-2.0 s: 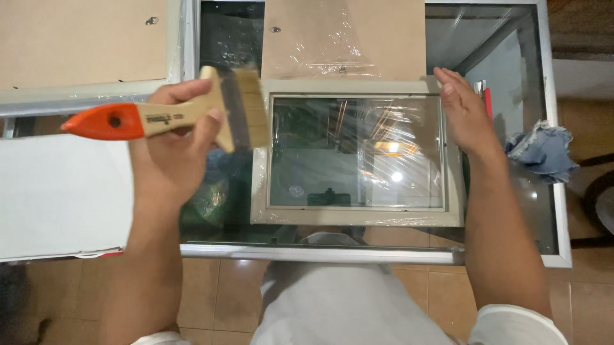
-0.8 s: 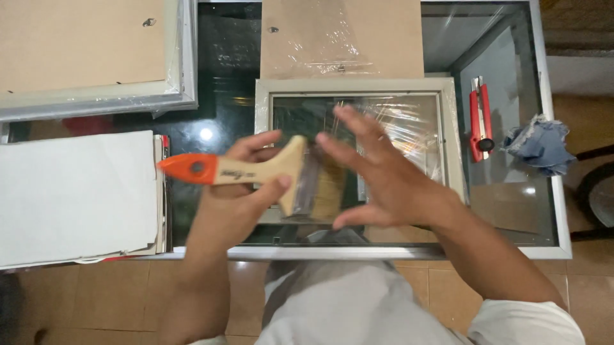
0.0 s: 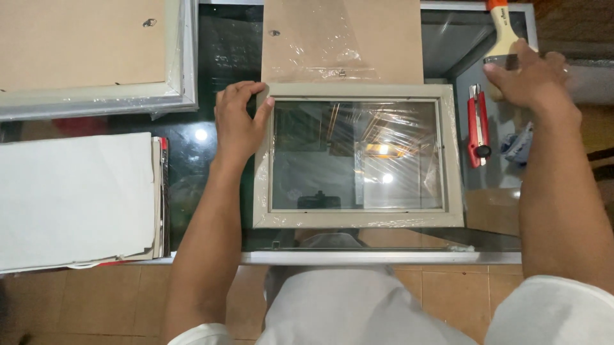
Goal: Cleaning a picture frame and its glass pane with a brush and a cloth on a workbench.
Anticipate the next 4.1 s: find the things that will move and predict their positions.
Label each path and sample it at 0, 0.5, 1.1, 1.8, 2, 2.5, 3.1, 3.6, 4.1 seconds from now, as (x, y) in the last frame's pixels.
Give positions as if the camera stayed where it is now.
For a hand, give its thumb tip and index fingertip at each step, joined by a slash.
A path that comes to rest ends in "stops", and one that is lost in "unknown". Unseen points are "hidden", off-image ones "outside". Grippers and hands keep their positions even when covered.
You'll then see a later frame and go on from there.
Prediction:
crumpled blue cloth: (519, 146) (534, 140) (366, 148) (303, 126) (297, 133) (327, 159) (378, 112) (353, 110) (302, 119)
left hand: (268, 103)/(262, 87) (271, 93)/(257, 71) (356, 158)/(361, 135) (270, 97)/(264, 80) (273, 99)/(263, 81) (271, 99)/(262, 82) (271, 95)/(267, 84) (274, 97)/(266, 84) (267, 93)/(268, 85)
right hand: (493, 66)/(513, 50) (524, 153)/(536, 142) (366, 160)/(373, 128) (316, 145)/(311, 121) (319, 151)/(297, 137) (338, 172)/(333, 165) (391, 133)/(393, 117) (364, 132)/(360, 114) (317, 143)/(313, 123)

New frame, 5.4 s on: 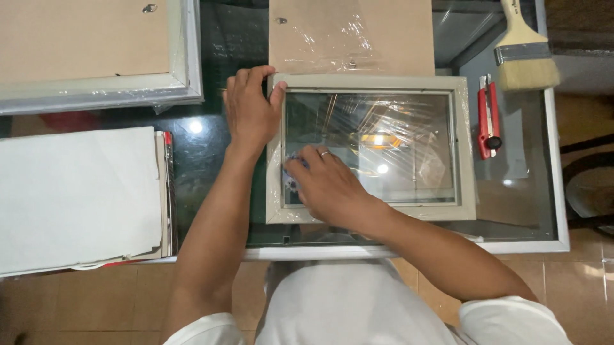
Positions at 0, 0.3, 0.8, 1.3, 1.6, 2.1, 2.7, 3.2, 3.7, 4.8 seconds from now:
crumpled blue cloth: (295, 173) (444, 171) (310, 157) (335, 138) (346, 133) (307, 123) (357, 121) (428, 112) (289, 94) (296, 170)
right hand: (300, 187)/(294, 167) (441, 185)/(430, 165) (318, 169)/(307, 154) (334, 155)/(333, 135) (350, 151)/(345, 130) (308, 142)/(305, 119) (352, 134)/(362, 115) (428, 126)/(437, 106) (298, 110)/(287, 91) (306, 182)/(293, 162)

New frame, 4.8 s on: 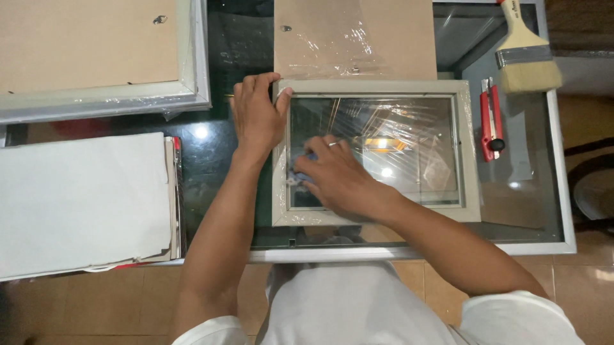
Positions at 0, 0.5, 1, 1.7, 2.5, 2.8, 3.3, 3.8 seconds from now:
crumpled blue cloth: (300, 172) (351, 135) (432, 128) (422, 117) (300, 131) (307, 187) (335, 105) (434, 134)
right hand: (310, 185)/(298, 165) (354, 150)/(352, 135) (431, 143)/(431, 128) (416, 128)/(418, 114) (304, 141)/(299, 131) (316, 201)/(310, 197) (341, 116)/(335, 106) (434, 147)/(434, 129)

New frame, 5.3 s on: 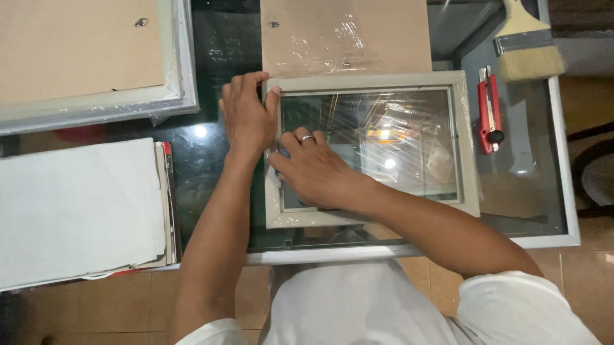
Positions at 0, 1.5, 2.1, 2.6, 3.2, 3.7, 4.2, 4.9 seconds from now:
crumpled blue cloth: (283, 157) (295, 140) (381, 129) (403, 122) (307, 121) (365, 114) (284, 106) (282, 92)
right hand: (283, 173)/(279, 160) (300, 149)/(294, 139) (382, 138)/(380, 125) (404, 137)/(404, 127) (314, 131)/(307, 122) (363, 122)/(361, 111) (288, 115)/(289, 111) (288, 98)/(290, 87)

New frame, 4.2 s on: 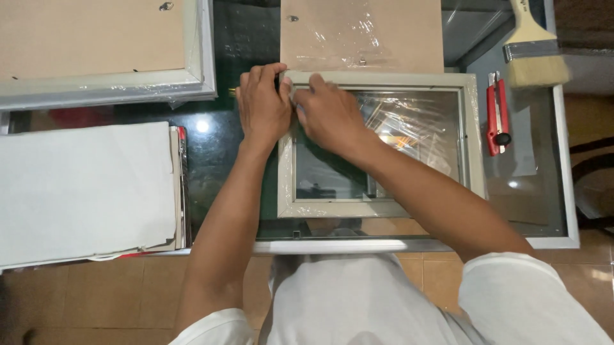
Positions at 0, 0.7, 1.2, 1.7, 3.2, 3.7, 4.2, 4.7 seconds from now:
crumpled blue cloth: (299, 98) (297, 84) (449, 93) (450, 191) (392, 158) (305, 150) (434, 135) (362, 133)
left hand: (285, 81)/(282, 69) (288, 84)/(284, 74) (295, 87)/(284, 73) stops
right hand: (303, 107)/(304, 103) (302, 90)/(306, 80) (446, 98)/(455, 87) (451, 206)/(444, 197) (386, 180)/(387, 168) (308, 167)/(304, 153) (428, 153)/(429, 140) (359, 149)/(358, 133)

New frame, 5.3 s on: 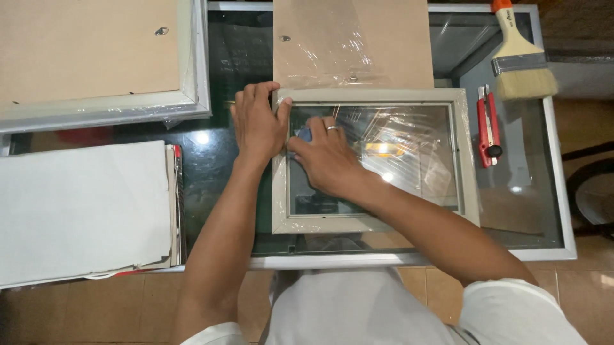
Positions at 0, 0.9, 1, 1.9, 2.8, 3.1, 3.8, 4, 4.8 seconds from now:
crumpled blue cloth: (303, 138) (287, 138) (303, 131) (294, 121) (294, 178) (423, 140) (422, 120) (410, 116) (303, 171)
right hand: (298, 156)/(294, 147) (296, 144)/(290, 130) (311, 142)/(304, 127) (298, 131)/(302, 114) (304, 186)/(301, 172) (420, 154)/(431, 133) (418, 132)/(429, 114) (407, 128)/(418, 109) (304, 181)/(304, 165)

